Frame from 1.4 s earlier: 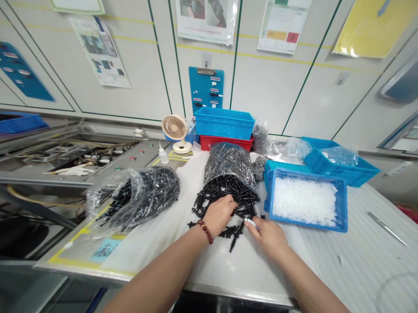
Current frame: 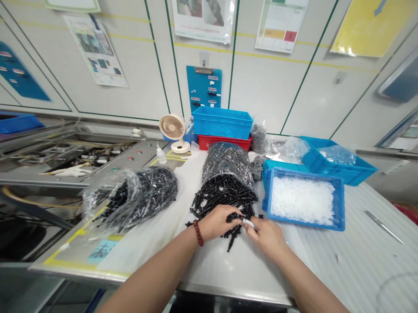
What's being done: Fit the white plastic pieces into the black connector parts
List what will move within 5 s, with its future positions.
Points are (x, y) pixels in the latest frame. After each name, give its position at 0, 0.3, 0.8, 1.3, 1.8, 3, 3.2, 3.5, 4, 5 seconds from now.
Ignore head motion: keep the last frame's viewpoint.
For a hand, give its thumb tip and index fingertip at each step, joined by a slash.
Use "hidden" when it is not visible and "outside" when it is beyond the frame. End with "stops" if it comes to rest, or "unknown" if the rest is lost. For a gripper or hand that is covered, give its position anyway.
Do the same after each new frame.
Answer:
handful of black connectors: (234, 217) (235, 218) (232, 215) (231, 215) (232, 216) (80, 179) (115, 184) hidden hidden hidden
left hand: (241, 220)/(243, 219) (241, 221)/(244, 219) (236, 219)/(242, 222) (237, 219)/(239, 224) (237, 220)/(242, 222) (108, 177)/(98, 176) (128, 185)/(120, 177) (142, 188)/(147, 180) (218, 198)/(217, 201) (235, 212)/(237, 209)

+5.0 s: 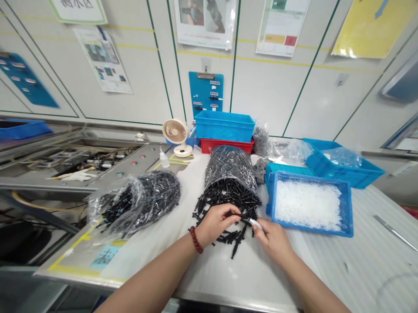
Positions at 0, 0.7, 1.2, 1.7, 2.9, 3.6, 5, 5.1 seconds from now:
metal tool with white grip: (255, 223) (252, 231) (251, 234) (250, 229) (255, 229) (250, 221) (248, 232) (249, 231)
handful of black connectors: (234, 216) (239, 225) (238, 230) (237, 225) (232, 223) (225, 213) (235, 224) (235, 223)
left hand: (238, 217)/(240, 214) (239, 227)/(240, 228) (239, 233)/(243, 229) (240, 227)/(245, 226) (236, 228)/(237, 226) (228, 217)/(226, 213) (238, 230)/(240, 229) (239, 230)/(239, 229)
right hand: (253, 224)/(257, 235) (251, 232)/(254, 240) (246, 232)/(253, 241) (251, 231)/(252, 237) (249, 228)/(257, 237) (252, 224)/(248, 225) (248, 234)/(250, 239) (247, 233)/(251, 240)

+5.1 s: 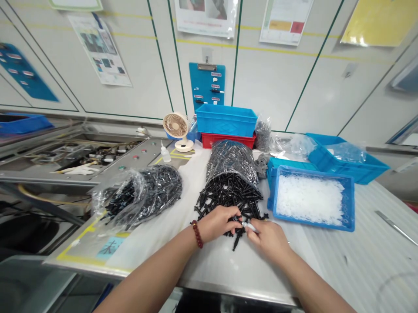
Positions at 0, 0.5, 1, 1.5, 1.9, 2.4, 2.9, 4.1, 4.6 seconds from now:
metal tool with white grip: (250, 226) (249, 225) (250, 225) (251, 224) (251, 228) (254, 225) (259, 220) (262, 222) (309, 205)
handful of black connectors: (236, 218) (234, 218) (233, 216) (234, 216) (236, 221) (236, 220) (236, 214) (248, 220) (237, 211)
left hand: (240, 225)/(240, 223) (239, 220)/(241, 222) (239, 220)/(241, 221) (238, 221)/(241, 222) (239, 223)/(244, 225) (240, 224)/(246, 222) (239, 215)/(244, 214) (246, 221)/(253, 216) (243, 211)/(247, 207)
right hand: (248, 227)/(252, 234) (250, 227)/(250, 231) (251, 227)/(252, 233) (251, 227)/(252, 232) (247, 226)/(254, 234) (247, 224)/(256, 232) (251, 218)/(249, 213) (257, 219)/(257, 225) (301, 201)/(300, 197)

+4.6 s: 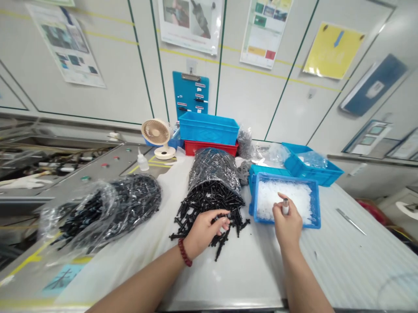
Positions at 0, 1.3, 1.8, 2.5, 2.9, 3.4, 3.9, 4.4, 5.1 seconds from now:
metal tool with white grip: (285, 207) (285, 213) (243, 224) (256, 215) (253, 216) (250, 216) (239, 226) (246, 222) (231, 226)
handful of black connectors: (221, 218) (215, 221) (222, 228) (215, 215) (211, 212) (220, 227) (225, 233) (217, 221) (206, 215)
left hand: (227, 217)/(230, 213) (229, 222)/(222, 226) (231, 227)/(233, 232) (223, 215)/(222, 220) (222, 214)/(222, 214) (219, 224)/(227, 226) (233, 229)/(232, 233) (225, 216)/(231, 212) (221, 217)/(227, 221)
right hand: (278, 204)/(278, 200) (282, 204)/(279, 194) (238, 228)/(229, 218) (266, 212)/(259, 211) (259, 218)/(253, 215) (256, 212)/(251, 212) (237, 226)/(231, 225) (246, 221)/(240, 221) (235, 229)/(238, 233)

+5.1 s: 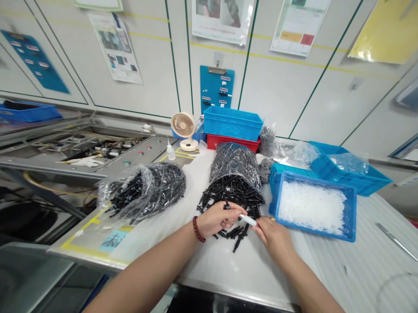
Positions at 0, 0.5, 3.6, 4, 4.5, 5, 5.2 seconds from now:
metal tool with white grip: (250, 221) (248, 228) outside outside outside outside outside
handful of black connectors: (227, 207) (230, 211) hidden outside outside outside outside
left hand: (242, 211)/(246, 215) (241, 225)/(251, 214) unknown
right hand: (254, 224)/(256, 228) (248, 232)/(253, 235) outside outside outside outside outside

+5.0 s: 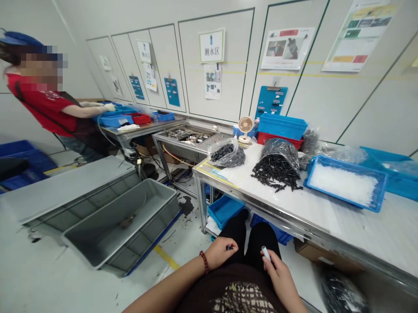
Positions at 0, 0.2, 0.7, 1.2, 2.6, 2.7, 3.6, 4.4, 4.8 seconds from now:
metal tool with white grip: (266, 254) (269, 257) (275, 267) (280, 271) (265, 254) (268, 253) (287, 171) (289, 174) (290, 173)
handful of black connectors: (230, 247) (232, 247) (242, 251) (246, 253) (230, 251) (232, 249) (272, 179) (280, 181) (277, 179)
left hand: (234, 249)/(238, 252) (237, 249)/(240, 252) (245, 253)/(248, 257) (251, 255)/(253, 260) (236, 252)/(239, 255) (239, 250)/(241, 253) (273, 179)/(272, 179) (280, 184)/(279, 182) (278, 179)/(279, 180)
right hand: (263, 256)/(259, 251) (265, 259)/(261, 254) (271, 268)/(267, 264) (276, 272)/(271, 268) (262, 255)/(257, 253) (265, 253)/(260, 252) (288, 171)/(284, 173) stops

